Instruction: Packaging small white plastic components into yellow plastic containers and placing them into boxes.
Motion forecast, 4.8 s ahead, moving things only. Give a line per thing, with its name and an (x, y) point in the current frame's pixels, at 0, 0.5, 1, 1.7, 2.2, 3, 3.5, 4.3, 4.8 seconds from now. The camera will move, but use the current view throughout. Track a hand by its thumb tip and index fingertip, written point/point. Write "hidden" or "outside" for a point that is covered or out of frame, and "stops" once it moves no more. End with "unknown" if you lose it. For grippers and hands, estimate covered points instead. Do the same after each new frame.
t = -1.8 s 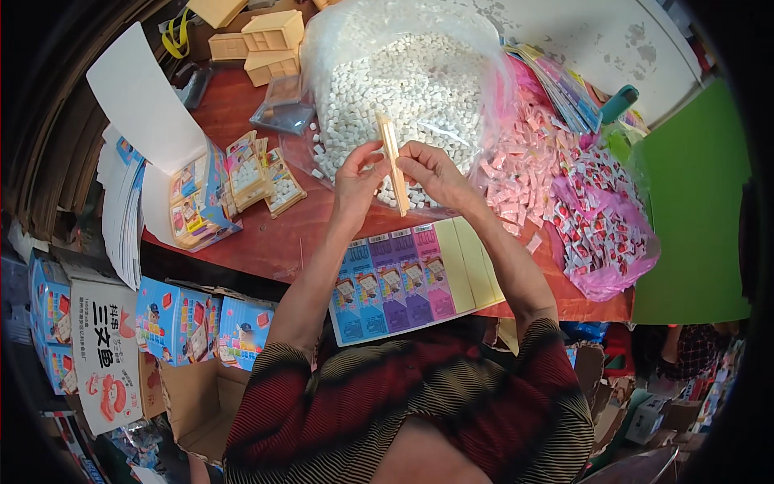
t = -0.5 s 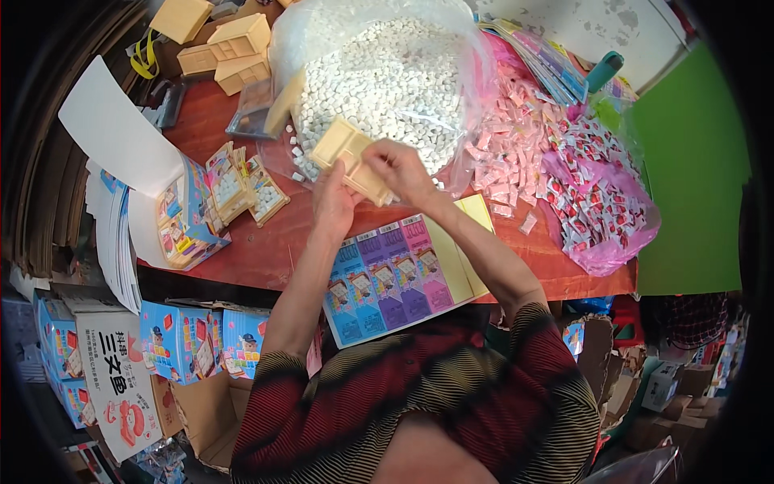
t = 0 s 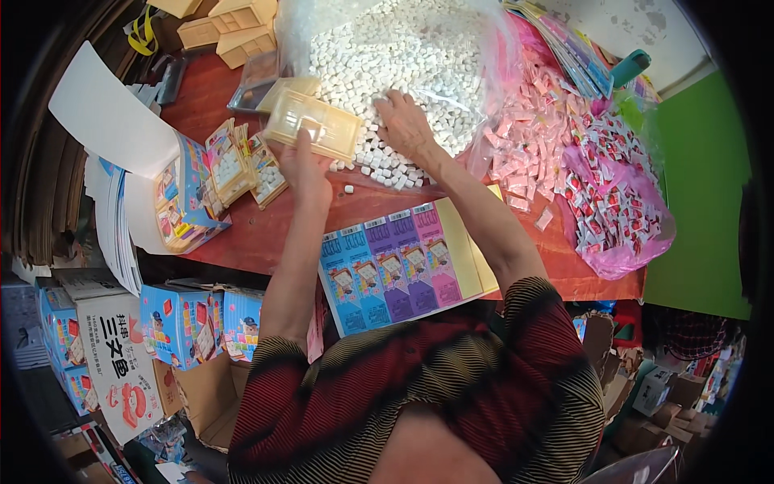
yellow plastic compartment tray: (313, 125) (372, 115) (376, 112) (306, 113) (380, 142) (406, 166) (398, 167) (410, 170) (437, 181)
handful of small white plastic pieces: (387, 102) (417, 87) (399, 114) (327, 117) (395, 152) (417, 180) (412, 181) (422, 184) (443, 202)
left hand: (304, 130)/(305, 123) (363, 113)/(368, 107) (361, 111)/(366, 104) (281, 114)/(294, 100) (355, 132)/(373, 123) (383, 154)/(402, 148) (374, 158)/(389, 150) (389, 154)/(404, 149) (427, 164)/(438, 157)
right hand: (387, 124)/(380, 108) (402, 85)/(406, 82) (443, 78)/(447, 75) (354, 198)/(350, 193) (567, 175)/(567, 172) (599, 221)/(598, 218) (534, 215)/(543, 215) (538, 119)/(537, 122) (452, 145)/(457, 140)

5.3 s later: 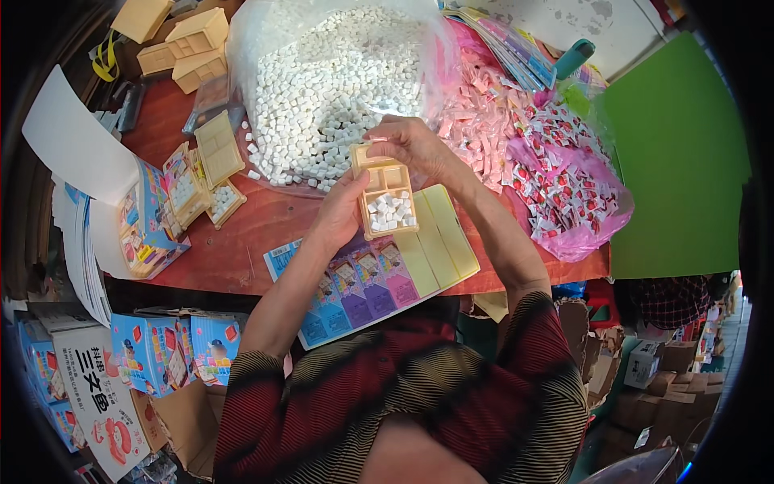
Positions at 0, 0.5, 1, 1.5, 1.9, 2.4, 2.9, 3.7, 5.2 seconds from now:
yellow plastic compartment tray: (385, 190) (384, 189) (384, 189) (388, 198) (356, 190) (345, 177) (348, 170) (357, 176) (336, 179)
clear plastic lid: (390, 114) (390, 114) (390, 114) (390, 114) (377, 111) (394, 109) (368, 151) (358, 175) (377, 122)
handful of small white plastic pieces: (391, 211) (391, 210) (391, 210) (392, 213) (363, 209) (355, 194) (359, 186) (364, 197) (343, 197)
red and white sachet: hidden hidden (376, 153) (359, 156) (347, 159) (331, 149) (332, 144) (347, 147) (320, 151)
left hand: (369, 172)/(383, 166) (368, 171)/(382, 163) (369, 171)/(382, 162) (370, 173)/(380, 165) (338, 176)/(349, 165) (322, 163)/(337, 154) (311, 155)/(344, 145) (338, 164)/(348, 154) (308, 170)/(323, 160)
right hand: (377, 155)/(369, 145) (374, 155)/(375, 145) (383, 147)/(391, 144) (351, 155)/(355, 131) (380, 127)/(390, 124) (405, 98)/(411, 105) (392, 138)/(391, 149) (386, 167)/(389, 180) (386, 141)/(390, 145)

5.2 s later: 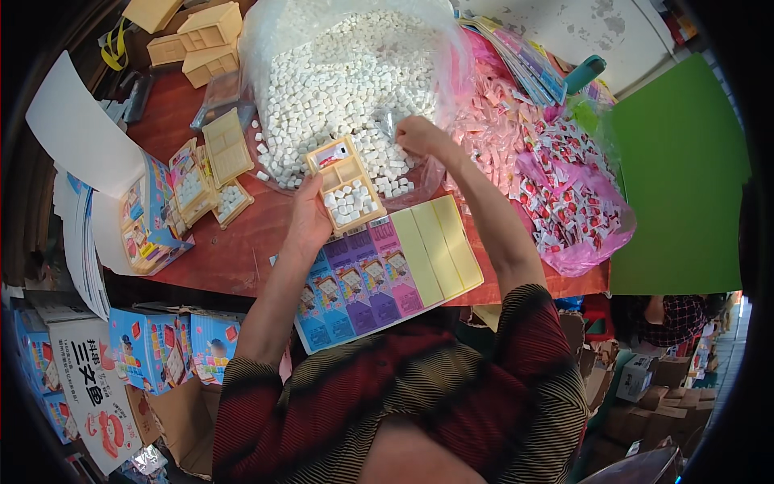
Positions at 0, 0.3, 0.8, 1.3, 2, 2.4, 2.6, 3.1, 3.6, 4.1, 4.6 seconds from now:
yellow plastic compartment tray: (346, 184) (343, 182) (347, 178) (358, 177) (338, 223) (341, 238) (342, 241) (339, 232) (342, 219) (371, 221) (382, 220)
sheet of colorful labels: (377, 273) (377, 273) (377, 273) (377, 273) (377, 273) (375, 284) (376, 287) (376, 293) (385, 277) stops
pink label sticker: (399, 267) (399, 267) (399, 267) (399, 267) (399, 267) (396, 276) (398, 283) (396, 298) (532, 258) (381, 219) (379, 214)
clear plastic lid: (389, 128) (394, 107) (435, 78) (359, 178) (339, 224) (342, 239) (343, 242) (339, 233) (342, 220) (372, 223) (382, 222)
handful of small white plastic pieces: (352, 202) (350, 201) (354, 195) (367, 195) (344, 243) (347, 259) (349, 261) (348, 249) (352, 236) (384, 239) (392, 242)
red and white sachet: (331, 155) (330, 154) (331, 150) (344, 146) (331, 193) (331, 209) (332, 212) (324, 206) (329, 192) (355, 193) hidden
left hand: (318, 174)/(333, 164) (318, 173)/(332, 162) (319, 164)/(338, 153) (331, 162)/(354, 153) (331, 217)/(332, 203) (332, 235)/(332, 222) (332, 237)/(333, 224) (329, 230)/(328, 216) (334, 218)/(333, 203) (363, 215)/(365, 199) (370, 220)/(373, 204)
right hand: (397, 148)/(400, 152) (416, 114)/(416, 114) (456, 69)/(455, 72) (387, 169)/(389, 173) (401, 220)/(401, 206) (397, 238)/(395, 223) (401, 242)/(399, 233) (406, 276)/(405, 271) (583, 242)/(581, 238) (420, 187)/(418, 187) (409, 204)/(428, 180)

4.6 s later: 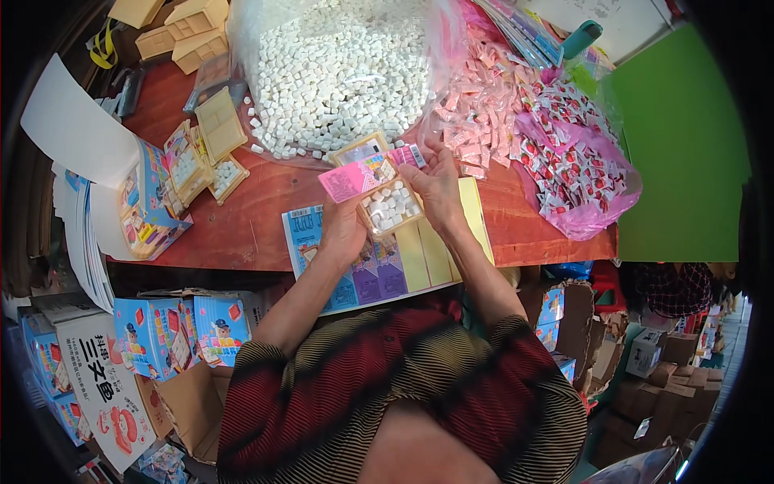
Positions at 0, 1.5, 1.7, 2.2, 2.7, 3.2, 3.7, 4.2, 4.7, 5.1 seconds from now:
yellow plastic compartment tray: (379, 184) (392, 158) (390, 152) (395, 154) (362, 172) (300, 198) (221, 207) (232, 197) (246, 207) (240, 220)
yellow plastic compartment tray: (220, 123) (220, 123) (220, 123) (220, 123) (220, 123) (220, 123) (226, 125) (217, 169) (265, 63) (306, 114)
pink label sticker: (373, 173) (387, 155) (391, 150) (382, 155) (356, 180) (286, 207) (205, 204) (216, 200) (226, 205) (220, 218)
clear plastic lid: (379, 184) (392, 158) (390, 152) (395, 154) (362, 176) (301, 201) (221, 207) (233, 207) (246, 207) (240, 220)
handful of small white plastic pieces: (391, 206) (393, 188) (388, 183) (399, 185) (357, 202) (314, 220) (240, 214) (252, 214) (266, 214) (258, 227)
red and white sachet: hidden (390, 128) (387, 123) (391, 128) (365, 167) (298, 188) (201, 194) (213, 196) (226, 198) (220, 211)
left hand: (366, 183)/(369, 169) (365, 160)/(322, 151) (373, 168)/(350, 153) (384, 166)/(390, 159) (354, 187)/(355, 169) (301, 216)/(304, 200) (218, 206)/(211, 196) (215, 197)/(225, 175) (231, 207)/(232, 191) (226, 220)/(227, 206)
right hand: (406, 165)/(424, 141) (415, 166)/(410, 167) (412, 162)/(406, 161) (417, 158)/(408, 153) (382, 181)/(379, 163) (318, 194)/(306, 184) (234, 130)/(250, 106) (236, 198)/(217, 176) (291, 73)/(276, 63) (204, 146)/(221, 135)

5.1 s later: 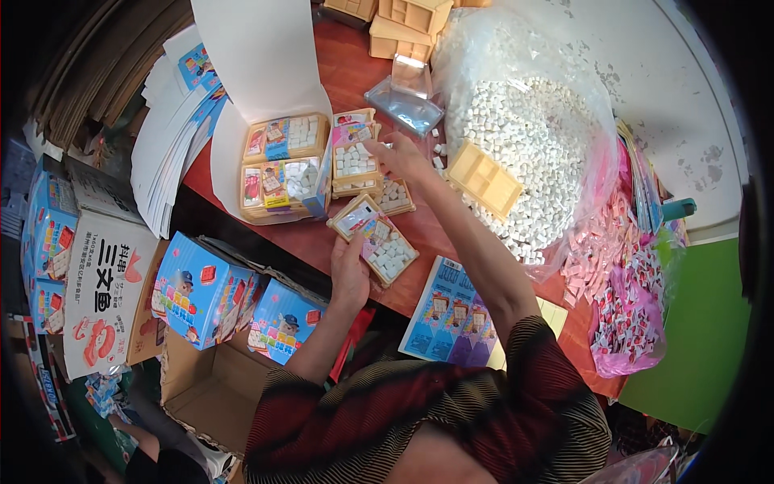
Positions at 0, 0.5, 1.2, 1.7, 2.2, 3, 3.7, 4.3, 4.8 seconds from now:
yellow plastic compartment tray: (374, 240) (368, 242) (366, 197) (389, 187) (396, 208) (407, 235) (395, 229) (403, 227) (344, 151)
pink label sticker: (371, 235) (365, 236) (369, 192) (383, 198) (395, 204) hidden hidden hidden (333, 150)
clear plastic lid: (374, 240) (368, 242) (366, 197) (389, 187) (396, 208) hidden hidden hidden (344, 151)
stack of filled yellow containers: (356, 151) (361, 139) (358, 141) (360, 141) (382, 146) (400, 209) (391, 205) (395, 203) (331, 151)
filled yellow container: (394, 194) (394, 194) hidden hidden hidden (390, 185) (386, 180) (386, 177) hidden
handful of small white plastic pieces: (389, 257) (384, 258) (382, 220) (400, 203) (401, 230) hidden hidden hidden (388, 173)
red and white sachet: (357, 219) (351, 220) (357, 170) (374, 172) (390, 175) hidden hidden hidden (306, 131)
left hand: (361, 233)/(365, 217) (354, 234)/(357, 220) (352, 181)/(354, 166) (369, 160)/(348, 158) (385, 175)/(339, 160) (425, 251)/(371, 184) (414, 232)/(378, 186) (417, 237)/(380, 192) (349, 147)/(334, 123)
right hand: (370, 145)/(385, 141) (358, 137)/(358, 137) (373, 172)/(370, 157) (383, 149)/(372, 157) (393, 198)/(381, 159) (398, 248)/(393, 190) (404, 270)/(392, 192) (390, 259)/(382, 210) (401, 174)/(432, 116)

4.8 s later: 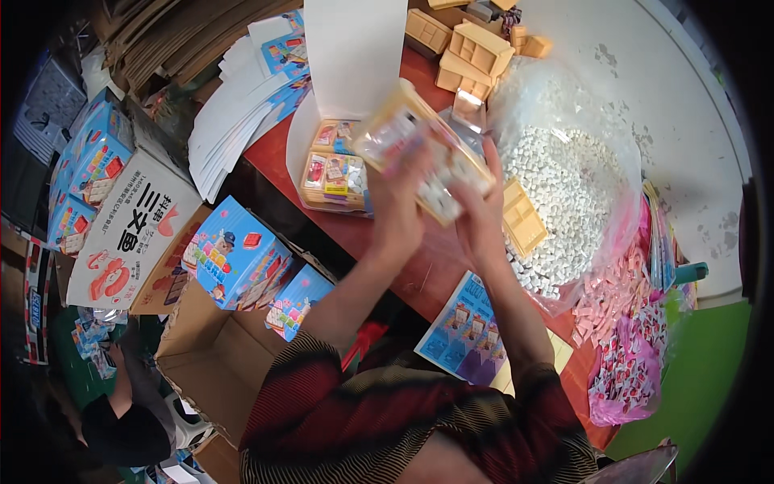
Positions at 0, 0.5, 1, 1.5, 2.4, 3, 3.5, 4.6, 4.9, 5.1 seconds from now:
yellow plastic compartment tray: (421, 151) (351, 109) (346, 115) (349, 120) (352, 120) (363, 117) stops
yellow plastic compartment tray: (522, 217) (522, 217) (522, 217) (522, 217) (522, 217) (520, 210) (524, 207) (552, 275) (555, 282) (555, 283)
pink label sticker: (414, 148) (336, 111) (332, 117) (339, 121) stops
clear plastic lid: (421, 151) (351, 109) (346, 115) (349, 120) (357, 118) (364, 117) stops
stack of filled yellow containers: (426, 140) (351, 126) (347, 134) (351, 136) (353, 137) (378, 138) stops
handful of small white plastic pieces: (450, 179) (371, 105) (363, 110) hidden hidden (378, 109) (378, 109) hidden hidden hidden
left hand: (425, 150)/(412, 130) (288, 119)/(245, 109) (320, 135)/(303, 114) (326, 145)/(302, 110) (336, 132)/(341, 111) (403, 162)/(404, 144) (494, 233)/(493, 228) (534, 282)/(524, 245) (538, 305)/(528, 260) (538, 310)/(535, 264)
right hand: (458, 184)/(487, 145) (367, 100)/(406, 89) (362, 106)/(386, 91) (363, 110)/(405, 89) (360, 128)/(351, 114) (517, 236)/(521, 230) (515, 235)/(521, 238) (541, 284)/(534, 289) (550, 296)/(543, 292) (550, 297)/(540, 289)

